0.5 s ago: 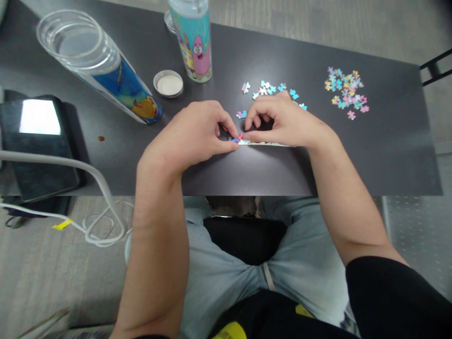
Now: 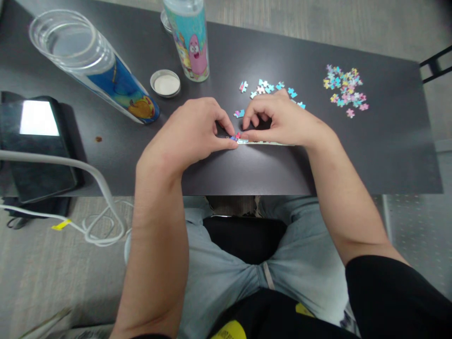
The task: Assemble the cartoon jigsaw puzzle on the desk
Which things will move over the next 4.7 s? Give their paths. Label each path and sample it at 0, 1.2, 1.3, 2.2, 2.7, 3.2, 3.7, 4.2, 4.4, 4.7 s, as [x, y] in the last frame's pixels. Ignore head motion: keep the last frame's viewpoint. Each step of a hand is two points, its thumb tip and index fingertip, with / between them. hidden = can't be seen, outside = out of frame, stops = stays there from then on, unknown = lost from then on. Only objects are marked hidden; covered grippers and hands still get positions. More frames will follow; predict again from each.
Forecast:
left hand: [236, 146]/[231, 139] [242, 137]/[232, 131] [244, 134]/[231, 129] [254, 115]/[241, 109] [266, 134]/[258, 110] [258, 139]/[248, 106] [255, 108]/[248, 104] [243, 105]/[247, 109] [235, 111]/[231, 110] [234, 117]/[229, 114]
right hand: [241, 139]/[249, 133] [268, 103]/[281, 108] [290, 113]/[300, 114] [309, 143]/[316, 129] [306, 122]/[317, 120] [301, 119]/[312, 116] [296, 117]/[305, 113] [282, 116]/[278, 114] [258, 117]/[243, 112] [256, 123]/[249, 118]

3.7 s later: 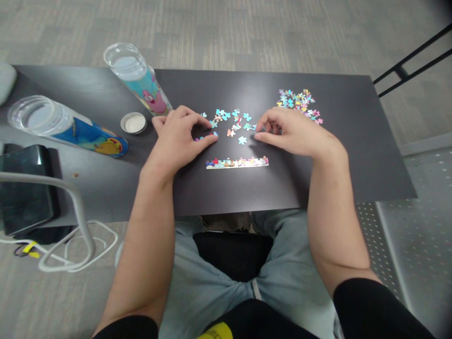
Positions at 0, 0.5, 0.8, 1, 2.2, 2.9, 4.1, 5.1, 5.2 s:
red, white and blue puzzle piece: [215, 134] [215, 134] [214, 140] [216, 142] [209, 160] stops
teal puzzle piece with red stripe: [203, 116] [203, 116] [203, 116] [203, 116] [203, 116] [203, 116] [203, 116] [197, 122] [197, 123]
left hand: [215, 136]/[211, 132] [203, 135]/[211, 136] [196, 140]/[196, 139] [196, 146]/[194, 142] [201, 144]/[195, 141] [217, 175]/[207, 143] [216, 174]/[205, 141] [205, 128]/[202, 124] [204, 129]/[200, 125]
right hand: [251, 140]/[260, 136] [240, 140]/[236, 138] [219, 142]/[208, 139] [220, 147]/[214, 144] [211, 159]/[211, 156] [214, 156]/[217, 155] [210, 161]/[213, 153] [233, 138]/[243, 133] [235, 137]/[242, 133]

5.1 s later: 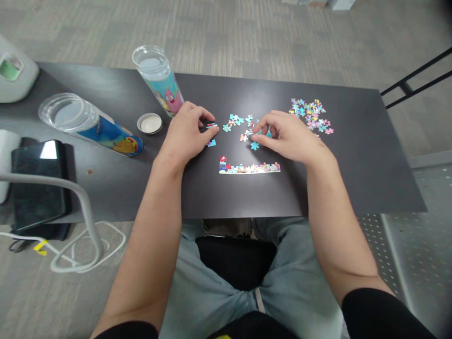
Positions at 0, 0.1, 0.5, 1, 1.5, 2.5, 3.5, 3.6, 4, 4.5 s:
teal puzzle piece with red stripe: [211, 125] [212, 126] [212, 124] [227, 131] [228, 136] [226, 139] hidden hidden hidden hidden
red and pink puzzle piece: hidden hidden hidden hidden hidden hidden [222, 141] [222, 144] [221, 150] [222, 157]
left hand: [219, 131]/[215, 127] [217, 132]/[214, 128] [210, 130]/[213, 124] [231, 131]/[223, 129] [225, 136]/[224, 132] [220, 124]/[218, 127] [222, 148]/[216, 133] [220, 149]/[215, 134] [228, 169]/[214, 149] [232, 166]/[217, 149]
right hand: [247, 142]/[257, 138] [248, 142]/[256, 138] [261, 132]/[265, 130] [259, 126]/[257, 123] [253, 128]/[251, 127] [233, 137]/[236, 130] [217, 152]/[223, 143] [218, 154]/[225, 144] [219, 152]/[227, 149] [219, 161]/[226, 153]

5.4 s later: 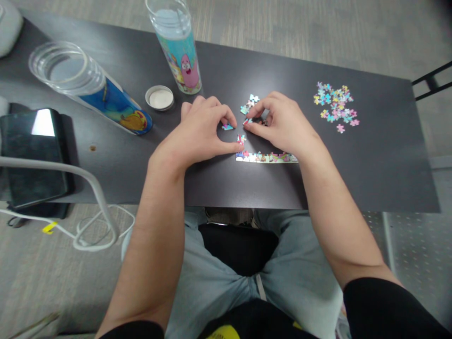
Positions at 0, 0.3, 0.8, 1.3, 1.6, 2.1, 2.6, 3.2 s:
teal and purple puzzle piece: [227, 126] [227, 126] [227, 126] [227, 126] [227, 126] [227, 126] [229, 124] [224, 115]
teal puzzle piece with red stripe: [248, 121] [247, 127] [241, 133] [242, 131] stops
left hand: [249, 149]/[232, 132] [252, 151]/[233, 132] [243, 150]/[233, 131] [243, 150]/[233, 130] [248, 149]/[232, 130] [252, 147]/[231, 129] [237, 132]/[225, 123] [221, 115]/[219, 110]
right hand: [249, 127]/[246, 122] [244, 133]/[248, 126] [239, 134]/[247, 119] [239, 130]/[244, 122] [239, 123]/[246, 120] [294, 106]/[303, 103] [286, 125]/[293, 120] [291, 136]/[299, 129]

